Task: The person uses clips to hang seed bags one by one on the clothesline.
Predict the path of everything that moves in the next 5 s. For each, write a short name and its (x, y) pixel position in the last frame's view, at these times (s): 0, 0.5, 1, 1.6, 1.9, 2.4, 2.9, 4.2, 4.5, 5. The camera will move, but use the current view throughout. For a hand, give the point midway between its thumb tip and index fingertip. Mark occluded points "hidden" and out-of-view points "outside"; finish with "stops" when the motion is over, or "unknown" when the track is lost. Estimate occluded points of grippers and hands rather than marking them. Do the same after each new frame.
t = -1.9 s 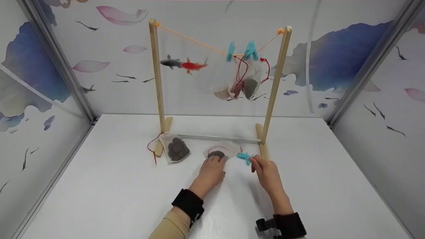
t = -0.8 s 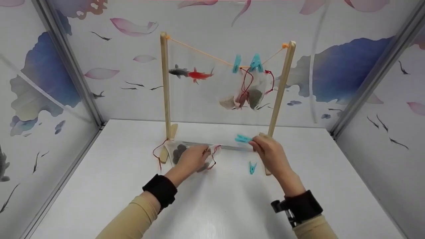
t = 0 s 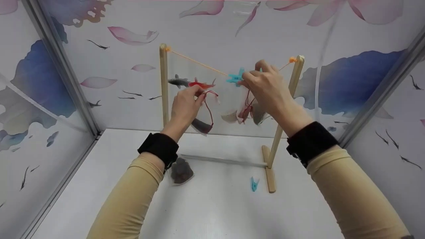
mesh bag of fine dark seeds: (203, 118) (211, 102) (214, 102) (219, 102) stops
blue clothes clip: (254, 185) (254, 185) (254, 185) (254, 185) (254, 185) (254, 185) (254, 185) (231, 202) (229, 191) (226, 193)
left hand: (208, 96) (213, 80) (216, 79) (217, 82) (217, 84) (218, 115) (228, 187) (235, 204) (233, 194) (231, 195)
right hand: (246, 84) (240, 77) (236, 79) (234, 78) (235, 80) (250, 124) (259, 184) (233, 202) (233, 195) (235, 197)

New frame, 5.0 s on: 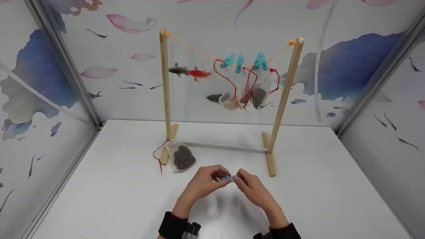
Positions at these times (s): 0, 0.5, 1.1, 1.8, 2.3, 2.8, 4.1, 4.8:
mesh bag of large brown seeds: (182, 157) (182, 157) (182, 157) (182, 157) (184, 157) (186, 160) (185, 131) (195, 86)
blue clothes clip: (228, 178) (230, 177) (226, 178) (233, 177) (235, 177) (235, 177) (225, 121) (211, 53)
left hand: (233, 178) (232, 177) (231, 180) (225, 167) (184, 152) (184, 151) (190, 115) (196, 65)
right hand: (237, 180) (236, 183) (235, 185) (243, 183) (245, 182) (245, 182) (236, 125) (221, 57)

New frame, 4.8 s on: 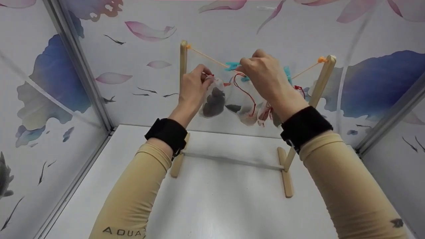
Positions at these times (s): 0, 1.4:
blue clothes clip: (232, 66) (226, 75)
right hand: (244, 72) (234, 74)

